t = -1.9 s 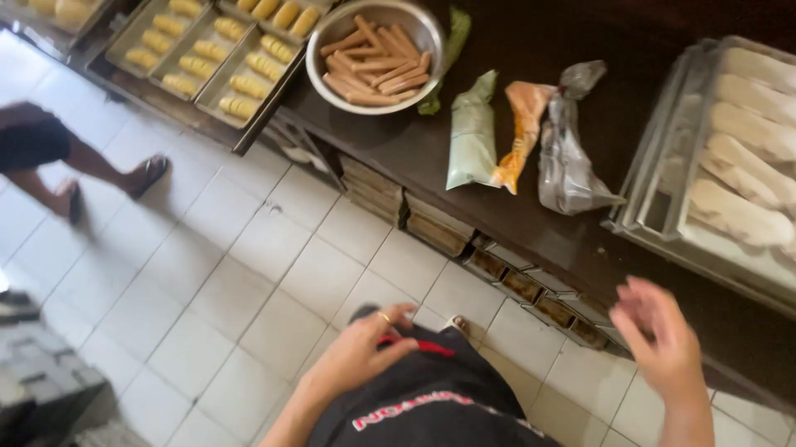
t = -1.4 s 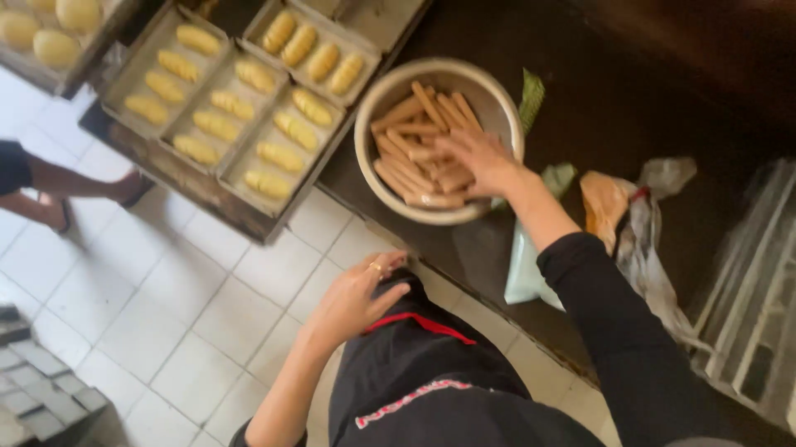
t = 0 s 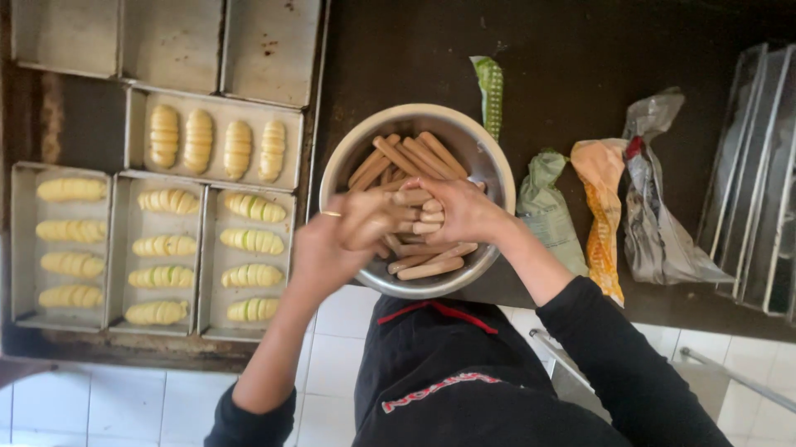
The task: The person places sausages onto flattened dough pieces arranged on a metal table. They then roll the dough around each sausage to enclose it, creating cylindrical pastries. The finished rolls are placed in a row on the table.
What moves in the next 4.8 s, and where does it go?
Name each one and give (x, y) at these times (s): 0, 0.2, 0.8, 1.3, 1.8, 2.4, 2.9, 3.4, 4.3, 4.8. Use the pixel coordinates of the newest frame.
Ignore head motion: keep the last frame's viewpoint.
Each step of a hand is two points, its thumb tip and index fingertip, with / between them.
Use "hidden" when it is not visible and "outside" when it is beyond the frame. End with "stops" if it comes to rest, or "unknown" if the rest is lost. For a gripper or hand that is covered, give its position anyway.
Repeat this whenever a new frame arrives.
bunch of sausages: (425, 214) (444, 173) outside outside outside outside outside outside outside outside
bunch of sausages: (371, 219) (310, 196) outside outside outside outside outside outside outside outside
left hand: (371, 238)/(356, 217) (342, 221)/(327, 206) outside outside outside outside outside outside outside outside
right hand: (421, 243)/(399, 184) (441, 226)/(480, 203) outside outside outside outside outside outside outside outside

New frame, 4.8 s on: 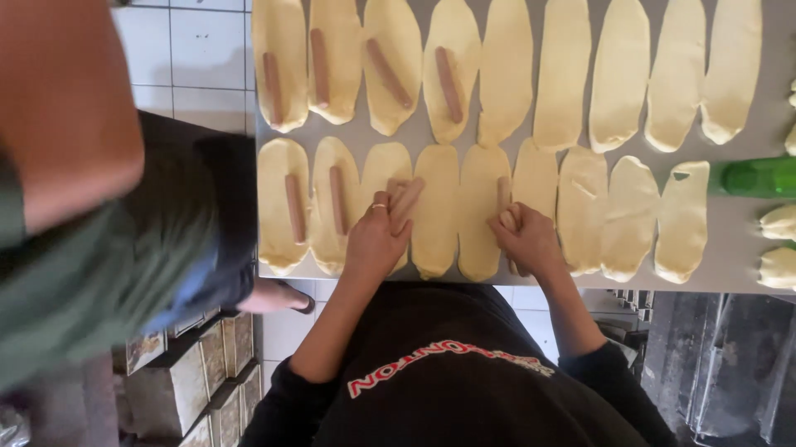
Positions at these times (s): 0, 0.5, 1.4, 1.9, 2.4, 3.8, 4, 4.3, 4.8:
bunch of sausages: (509, 217) (543, 220) (561, 51) hidden hidden hidden hidden hidden hidden
bunch of sausages: (402, 204) (417, 201) (416, 198) (552, 205) (586, 196) hidden hidden hidden hidden
left hand: (409, 225)/(389, 199) (415, 221)/(415, 190) (435, 197)/(416, 172) (517, 229)/(511, 194) (494, 247)/(493, 224) (182, 445)/(173, 415) outside outside outside
right hand: (492, 225)/(510, 231) (522, 196)/(536, 194) (537, 62)/(561, 51) (530, 219)/(539, 186) (568, 208)/(588, 205) (488, 229)/(484, 198) (324, 276)/(308, 255) (214, 404)/(193, 390) (322, 370)/(307, 352)

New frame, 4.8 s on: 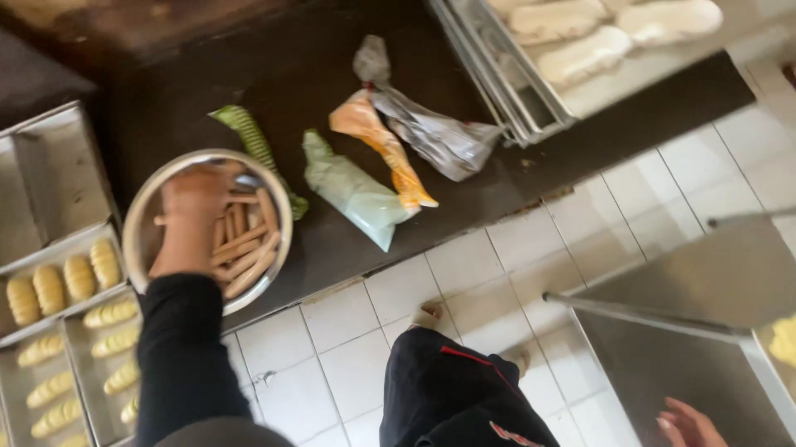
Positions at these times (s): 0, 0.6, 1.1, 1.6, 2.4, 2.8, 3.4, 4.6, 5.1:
small bunch of sausages: (205, 189) outside outside outside hidden hidden hidden hidden hidden
left hand: (236, 164)/(213, 183) outside outside outside outside outside outside outside outside
right hand: (661, 424)/(667, 399) outside outside outside outside outside outside outside outside

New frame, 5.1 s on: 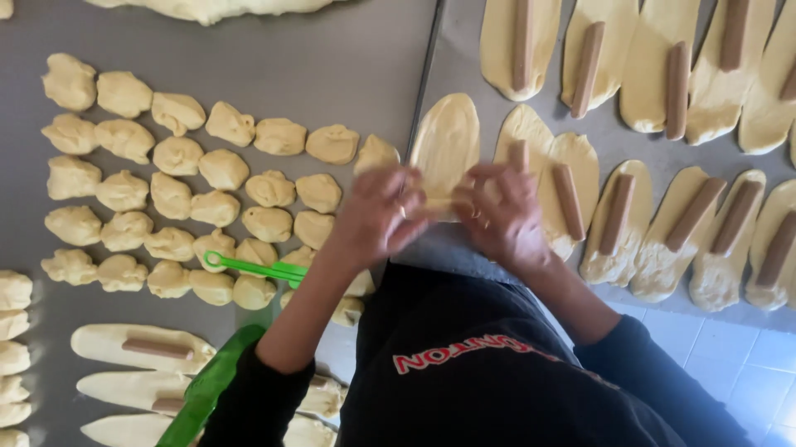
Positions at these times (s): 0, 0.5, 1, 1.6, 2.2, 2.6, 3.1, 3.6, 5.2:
green glass bottle: (211, 387) (211, 387) hidden hidden hidden hidden hidden hidden (95, 396)
piece of yellow dough: (444, 159) (446, 158) (445, 154) (451, 147) (448, 126) (444, 118) (446, 95) (426, 223) (419, 243)
left hand: (429, 220)/(422, 200) (434, 211)/(426, 189) (439, 204)/(433, 178) (442, 179)/(425, 138) (438, 163)/(430, 124) (423, 129)/(419, 99) (440, 121)/(444, 74) (415, 240)/(424, 206) (110, 435)/(87, 400)
right hand: (458, 196)/(461, 196) (461, 191)/(475, 183) (454, 194)/(453, 181) (487, 152)/(490, 144) (462, 147)/(470, 125) (470, 119)/(467, 109) (462, 119)/(453, 86) (443, 246)/(439, 229) (474, 253)/(462, 233)

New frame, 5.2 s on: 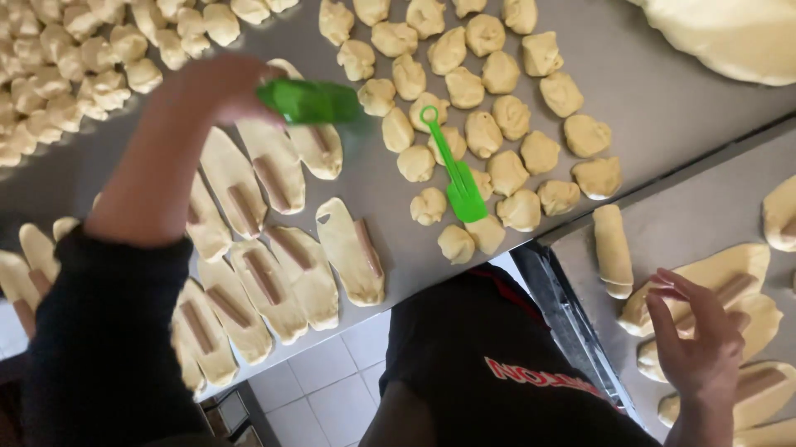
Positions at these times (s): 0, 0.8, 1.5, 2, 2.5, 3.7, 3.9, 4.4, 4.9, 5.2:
green glass bottle: (308, 101) (296, 52) (311, 58) stops
piece of yellow dough: (612, 251) (594, 241) (603, 287) (590, 267) stops
piece of yellow dough: (690, 283) (690, 283) (690, 283) (705, 283) (713, 283) (747, 276) (743, 278) (758, 275) (748, 269) (728, 255)
sausage: (719, 299) (719, 299) (734, 315) (646, 319) (666, 307) hidden hidden hidden hidden hidden
left hand: (285, 134)/(288, 99) outside (630, 313)/(650, 303) (626, 316)/(646, 306) (639, 306)/(659, 301) (686, 301)/(699, 287) (704, 289)/(722, 273) (733, 274)/(760, 253) (711, 270)/(766, 267) (676, 252)/(714, 247)
right hand: (652, 298)/(666, 275) (588, 260)/(610, 225) (700, 333)/(731, 329) (642, 322)/(658, 326) (653, 313)/(670, 310) (709, 308)/(721, 300) (725, 304)/(744, 295) (770, 295)/outside (729, 285)/(767, 271) (703, 273)/(727, 256)

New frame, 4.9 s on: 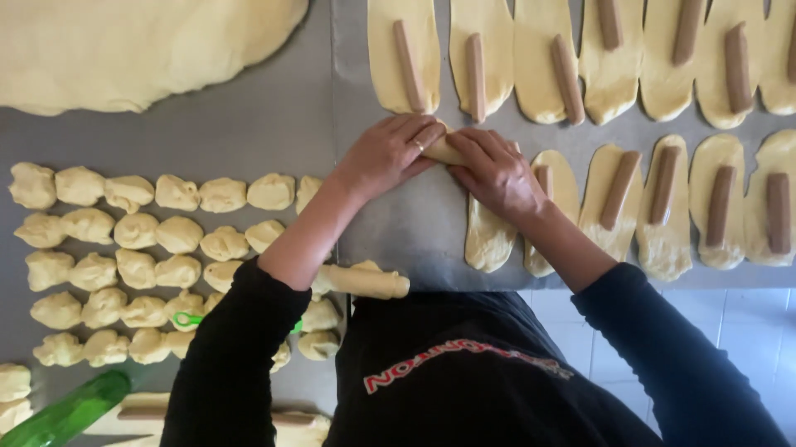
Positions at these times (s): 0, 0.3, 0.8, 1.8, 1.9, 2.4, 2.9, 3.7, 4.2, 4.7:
piece of yellow dough: (366, 282) (366, 282) (366, 282) (366, 282) (366, 282) (366, 282) (366, 282) (368, 262) stops
piece of yellow dough: (442, 147) (415, 166) (421, 176) (383, 215) (379, 212) (368, 180) (363, 216) stops
sausage: (408, 67) (408, 67) (408, 67) (408, 67) (408, 67) (408, 67) (408, 67) (408, 67) (408, 67) (416, 86)
left hand: (435, 166)/(446, 133) (397, 196)/(404, 170) (399, 196)/(401, 172) (361, 254)/(363, 220) (368, 251)/(366, 230) (361, 203)/(350, 176) (338, 242)/(331, 208) (338, 268)/(318, 234) (336, 203)/(333, 171) (408, 136)/(396, 72)
right hand: (448, 169)/(445, 141) (420, 193)/(412, 171) (427, 199)/(427, 165) (435, 218)/(435, 187) (402, 240)/(404, 233) (390, 187)/(386, 171) (383, 239)/(381, 209) (387, 265)/(388, 236) (403, 140)/(408, 113) (430, 94)/(424, 82)

